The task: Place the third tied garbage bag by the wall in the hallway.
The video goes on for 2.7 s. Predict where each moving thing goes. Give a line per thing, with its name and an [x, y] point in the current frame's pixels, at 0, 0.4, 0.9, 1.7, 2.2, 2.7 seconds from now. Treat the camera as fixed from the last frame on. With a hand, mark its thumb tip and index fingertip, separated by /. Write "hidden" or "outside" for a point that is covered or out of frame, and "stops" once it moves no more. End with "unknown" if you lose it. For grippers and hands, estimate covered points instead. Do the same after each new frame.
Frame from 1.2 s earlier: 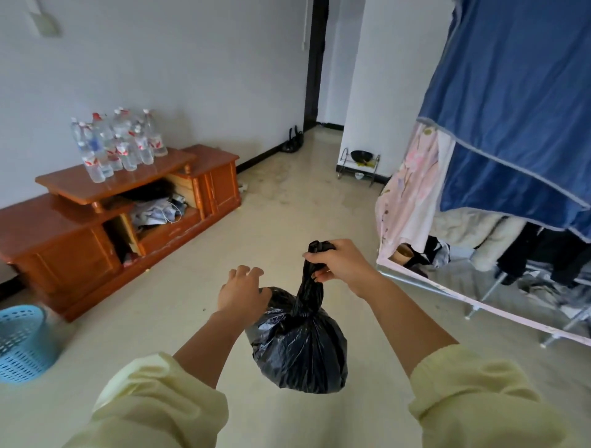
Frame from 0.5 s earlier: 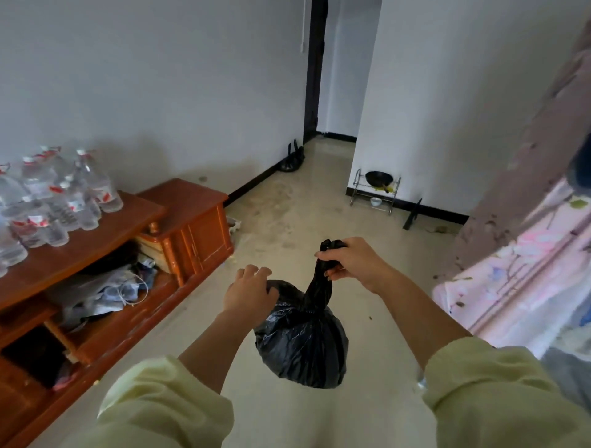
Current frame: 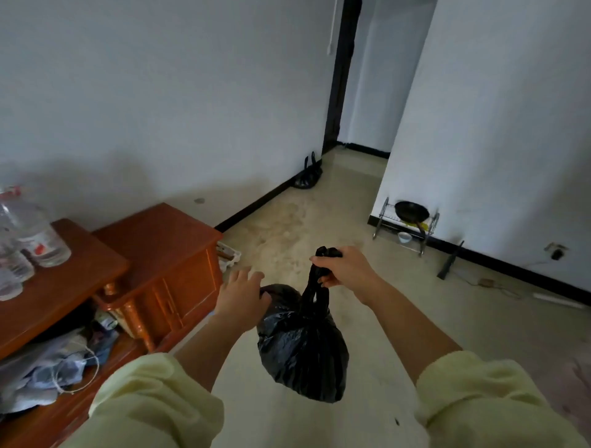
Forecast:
tied black garbage bag: [304, 344] [295, 221] [297, 165] [301, 126] [301, 122] [298, 135]
left hand: [269, 291]/[263, 273] [270, 199]/[268, 190] [284, 154]/[283, 150] [293, 119]/[292, 116] [292, 117]/[291, 113] [287, 125]/[286, 122]
right hand: [312, 259]/[315, 266] [303, 180]/[307, 185] [304, 141]/[306, 143] [306, 115]/[308, 115] [302, 115]/[304, 115] [300, 133]/[303, 134]

